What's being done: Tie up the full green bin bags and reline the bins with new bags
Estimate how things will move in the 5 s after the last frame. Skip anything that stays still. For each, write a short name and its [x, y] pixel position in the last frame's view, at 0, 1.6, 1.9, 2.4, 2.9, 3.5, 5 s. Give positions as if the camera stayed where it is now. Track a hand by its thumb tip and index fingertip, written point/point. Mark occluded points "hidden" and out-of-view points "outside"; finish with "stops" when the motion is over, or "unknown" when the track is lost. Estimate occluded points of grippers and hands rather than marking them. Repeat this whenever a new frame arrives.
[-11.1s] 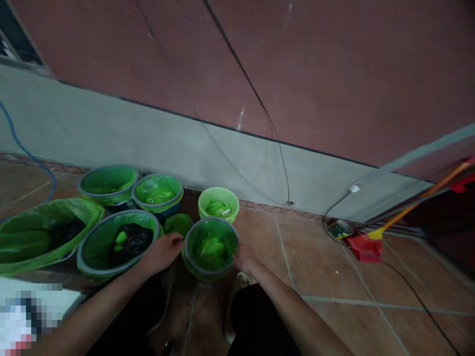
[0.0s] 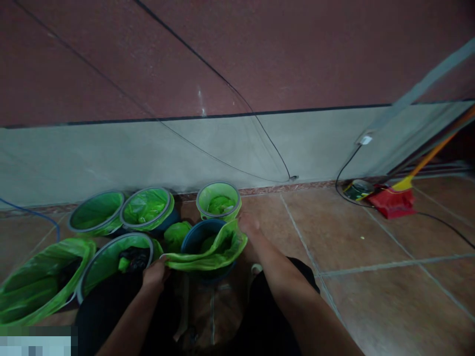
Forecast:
green drawstring bin bag: [208, 253] [206, 253] [204, 252] [206, 248] [203, 244] [201, 248] [198, 255]
left hand: [169, 258]/[169, 260] [156, 242]/[156, 242] [169, 231]/[171, 232] [196, 209]/[202, 209] unknown

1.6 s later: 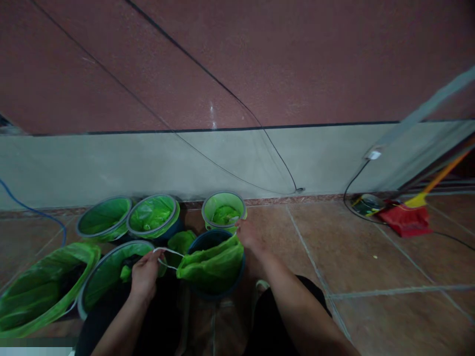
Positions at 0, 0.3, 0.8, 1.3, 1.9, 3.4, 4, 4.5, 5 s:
left hand: [163, 251]/[163, 250] [177, 240]/[179, 241] [205, 219]/[210, 219] unknown
right hand: [237, 230]/[234, 229] [221, 219]/[217, 214] [196, 241]/[197, 234] [211, 210]/[212, 221] [226, 232]/[228, 228] [206, 229]/[210, 241] [214, 224]/[213, 231] [214, 249]/[217, 255] [214, 242]/[207, 242]

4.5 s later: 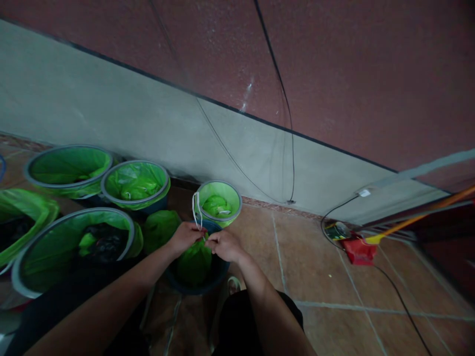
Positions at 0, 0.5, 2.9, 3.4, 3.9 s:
left hand: [205, 235]/[207, 236] [206, 237]/[217, 234] [202, 236]/[197, 245] [209, 237]/[208, 236] [208, 229]/[207, 232]
right hand: [208, 244]/[210, 252] [208, 237]/[201, 235] [210, 232]/[210, 237] [207, 228]/[203, 232] [207, 233]/[203, 233]

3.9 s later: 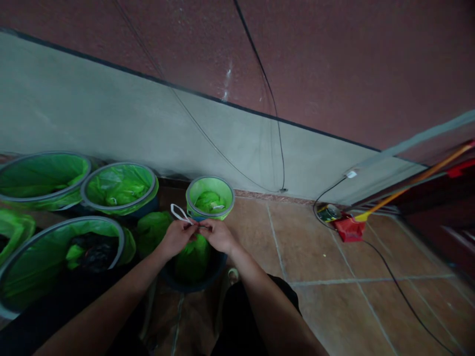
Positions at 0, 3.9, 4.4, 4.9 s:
left hand: [200, 226]/[199, 230] [187, 251]/[182, 231] [189, 249]/[184, 228] [181, 245]/[191, 240]
right hand: [199, 230]/[194, 231] [202, 233]/[195, 226] [199, 249]/[191, 242] [191, 240]/[193, 233]

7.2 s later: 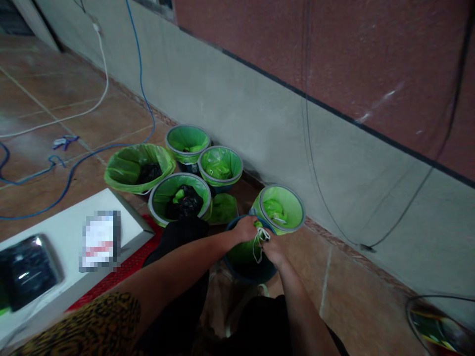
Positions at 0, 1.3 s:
left hand: [259, 231]/[259, 231] [247, 228]/[248, 218]

